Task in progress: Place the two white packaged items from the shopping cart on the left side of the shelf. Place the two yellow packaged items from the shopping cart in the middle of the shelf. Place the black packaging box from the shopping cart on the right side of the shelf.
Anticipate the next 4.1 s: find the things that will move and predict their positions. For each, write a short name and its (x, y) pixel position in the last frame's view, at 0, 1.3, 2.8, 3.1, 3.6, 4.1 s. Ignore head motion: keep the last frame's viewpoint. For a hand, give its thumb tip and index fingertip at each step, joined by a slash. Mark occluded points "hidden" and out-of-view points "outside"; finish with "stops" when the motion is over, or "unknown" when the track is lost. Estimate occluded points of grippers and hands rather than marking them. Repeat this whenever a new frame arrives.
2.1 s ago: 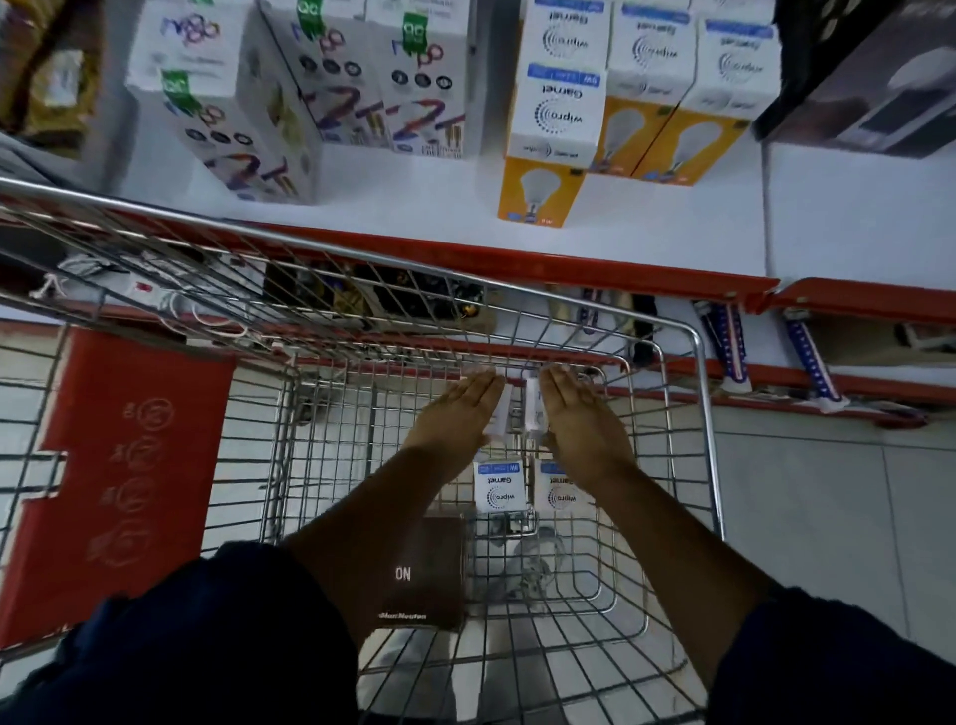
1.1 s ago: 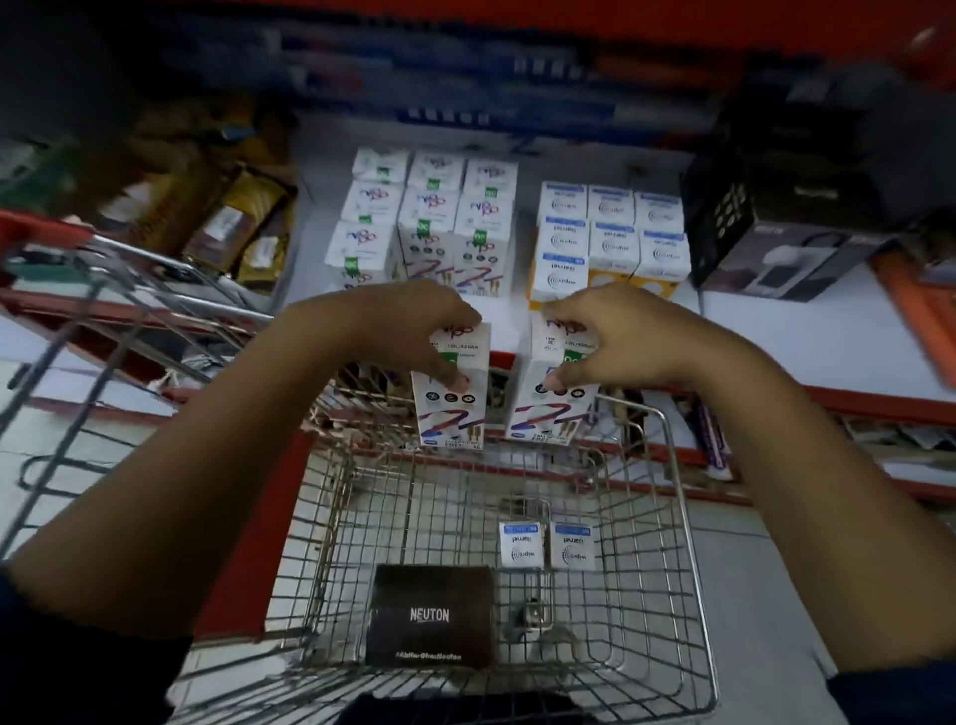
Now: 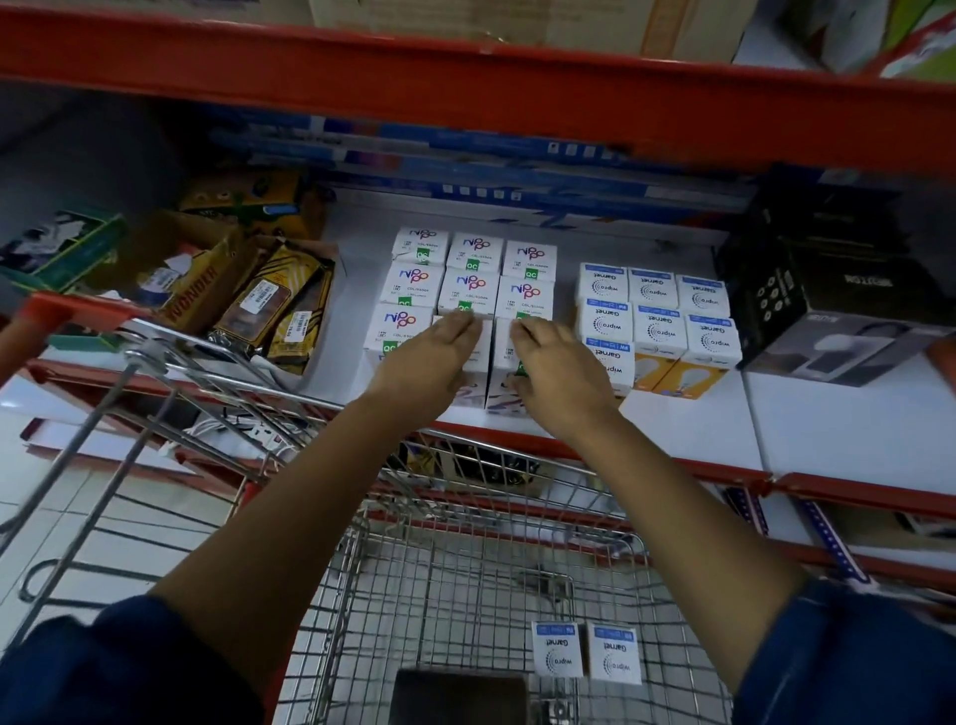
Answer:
yellow Wipro bulb box: (557, 650) hidden (707, 404) (684, 390) (675, 386) (663, 389)
yellow Wipro bulb box: (614, 653) (600, 654) (740, 403) (715, 394) (715, 391) (726, 395)
left hand: (465, 370)/(480, 308) (553, 664)/(568, 597) (702, 419)/(713, 354) (679, 406)/(693, 350) (675, 420)/(688, 358) (528, 636)/(491, 565)
right hand: (515, 372)/(514, 313) (627, 673)/(609, 598) (753, 423)/(740, 358) (725, 417)/(720, 358) (708, 427)/(733, 367) (555, 634)/(591, 561)

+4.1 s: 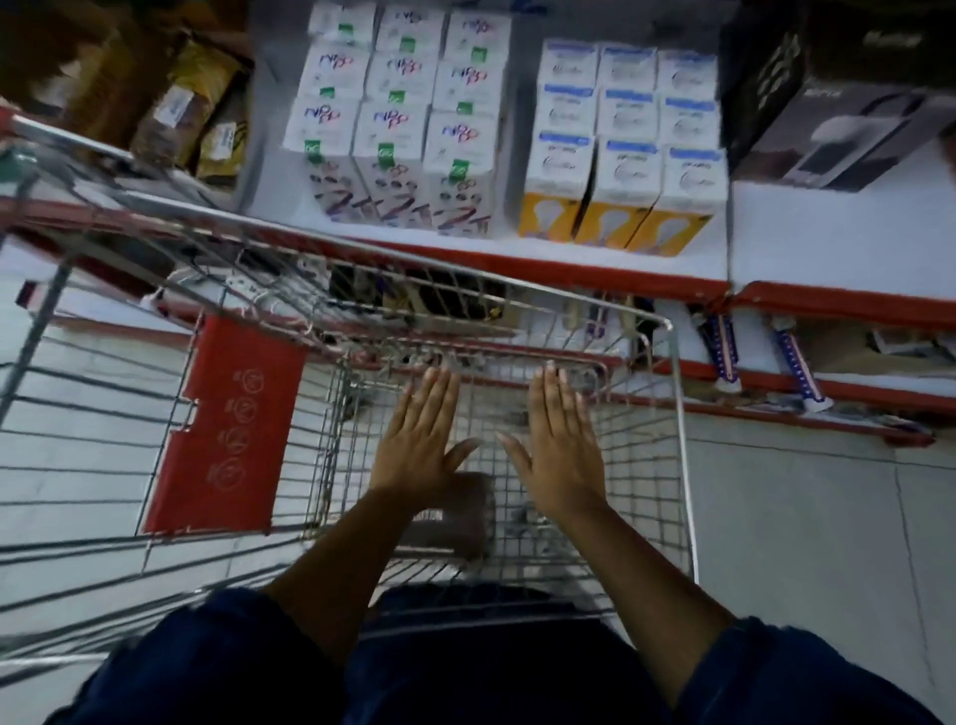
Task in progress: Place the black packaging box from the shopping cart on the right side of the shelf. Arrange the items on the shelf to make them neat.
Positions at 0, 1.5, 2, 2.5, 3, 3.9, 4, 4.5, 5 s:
black Neuton box: (448, 517) (544, 406) (871, 297) (931, 182) (892, 174) (870, 174) stops
left hand: (478, 433)/(449, 380) (512, 341)/(495, 340) (874, 295)/(773, 228) (899, 224)/(848, 169) (936, 210)/(827, 159) (853, 173)/(854, 195) (841, 187)/(801, 204) (624, 64)/(577, 57) outside/(599, 57)
right hand: (501, 430)/(541, 371) (591, 371)/(600, 376) outside outside outside outside/(906, 221) (951, 208)/(878, 236) (798, 94)/(775, 83) (742, 73)/(684, 101)

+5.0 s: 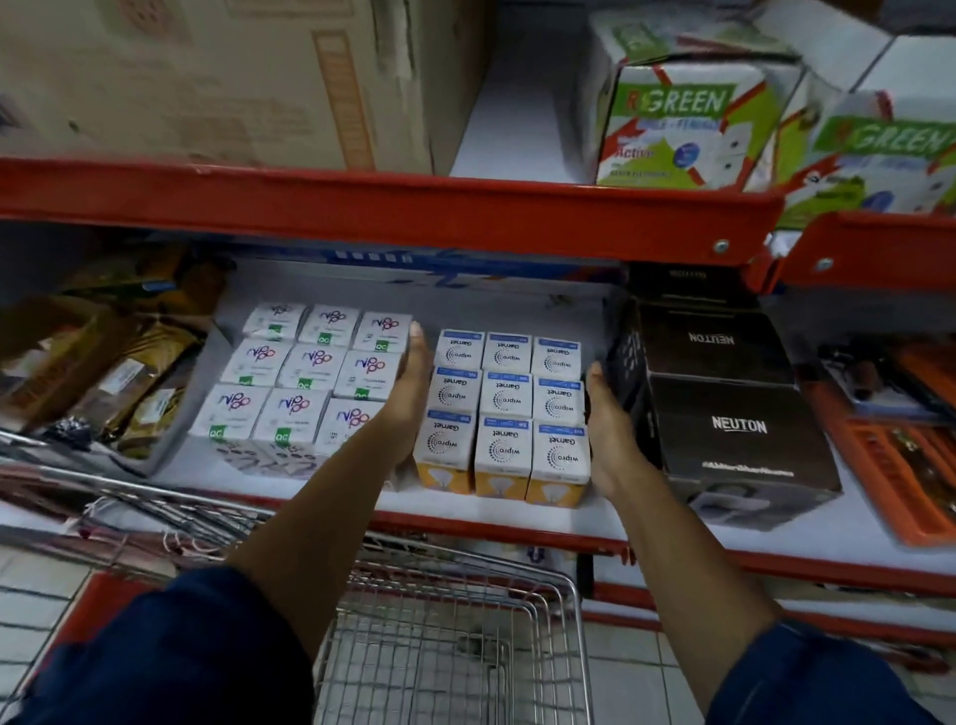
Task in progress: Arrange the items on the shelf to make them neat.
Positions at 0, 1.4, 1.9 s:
left hand: (422, 324)/(474, 355) (199, 305)/(219, 304) (235, 306)/(269, 332)
right hand: (591, 369)/(555, 381) (370, 354)/(405, 333) (368, 348)/(406, 338)

